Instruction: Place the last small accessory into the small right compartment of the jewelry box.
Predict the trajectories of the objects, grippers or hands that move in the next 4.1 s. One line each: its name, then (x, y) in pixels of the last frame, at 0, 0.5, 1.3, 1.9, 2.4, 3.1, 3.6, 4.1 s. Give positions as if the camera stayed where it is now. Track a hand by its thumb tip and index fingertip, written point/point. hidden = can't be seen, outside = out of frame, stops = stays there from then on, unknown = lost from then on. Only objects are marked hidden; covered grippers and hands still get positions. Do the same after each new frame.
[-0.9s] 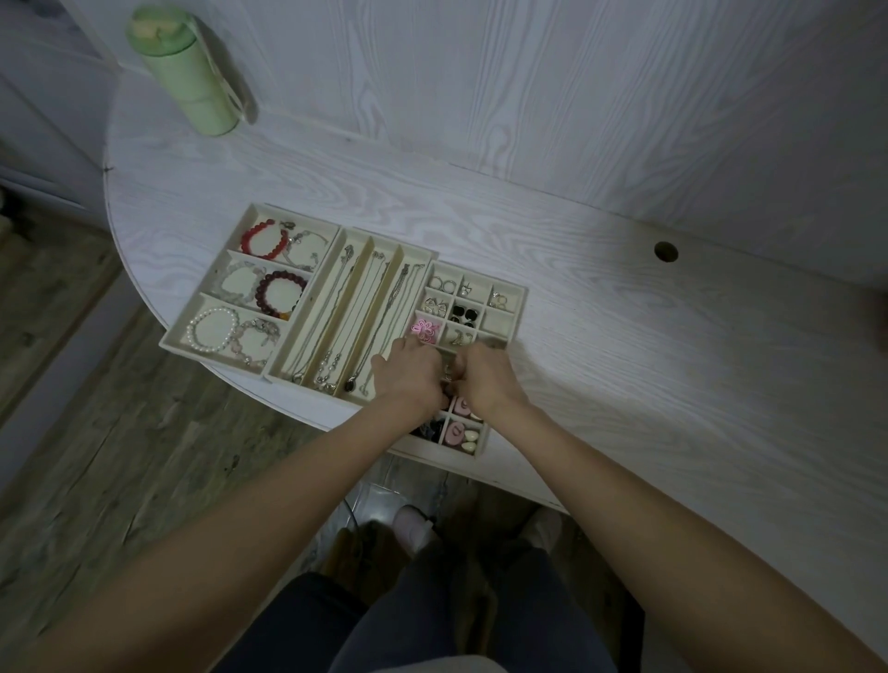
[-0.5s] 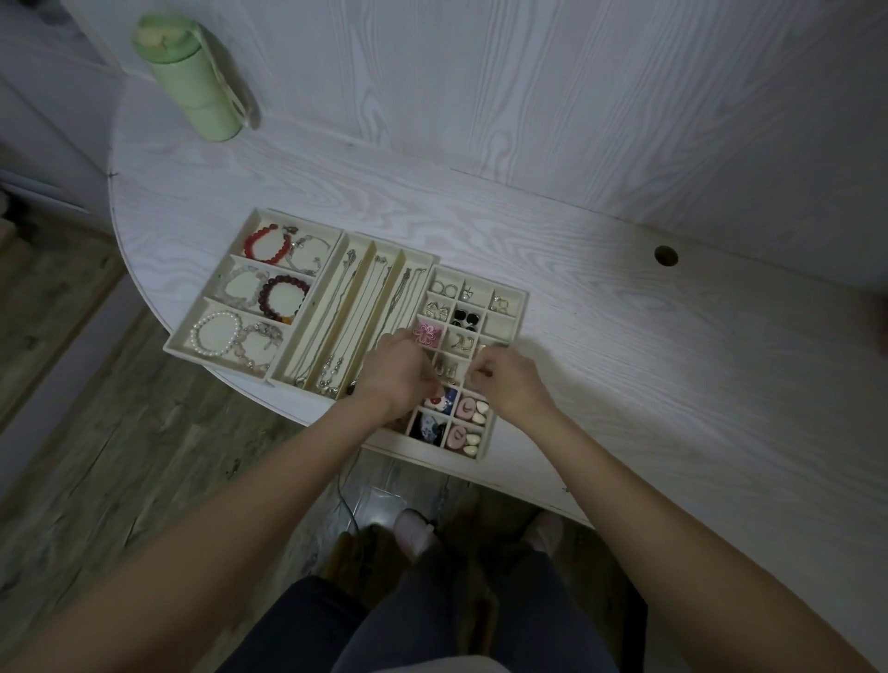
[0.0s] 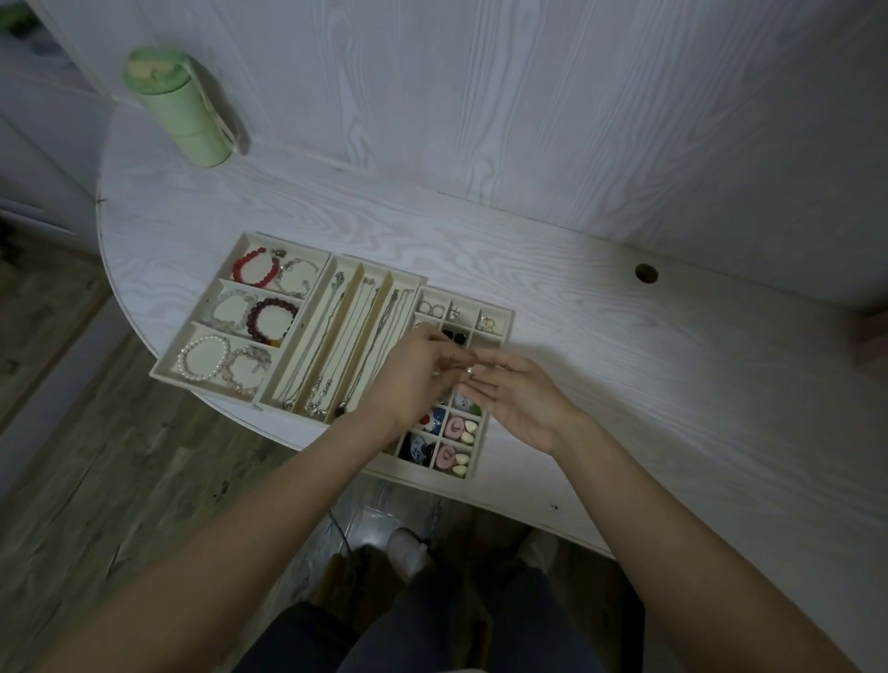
small silver earring: (470, 370) (470, 357) (469, 314) (472, 307) hidden hidden hidden hidden
left hand: (462, 371)/(475, 352) (474, 362)/(468, 369) (441, 315)/(449, 320) (410, 325)/(440, 283) (403, 321)/(433, 279) (406, 322)/(432, 281) (416, 323)/(430, 282) (411, 328)/(425, 277)
right hand: (469, 372)/(459, 355) (471, 364)/(465, 360) (474, 312)/(473, 313) (469, 302)/(463, 306) (488, 325)/(467, 333) (488, 319)/(475, 331) (485, 314)/(475, 324) (485, 315)/(475, 324)

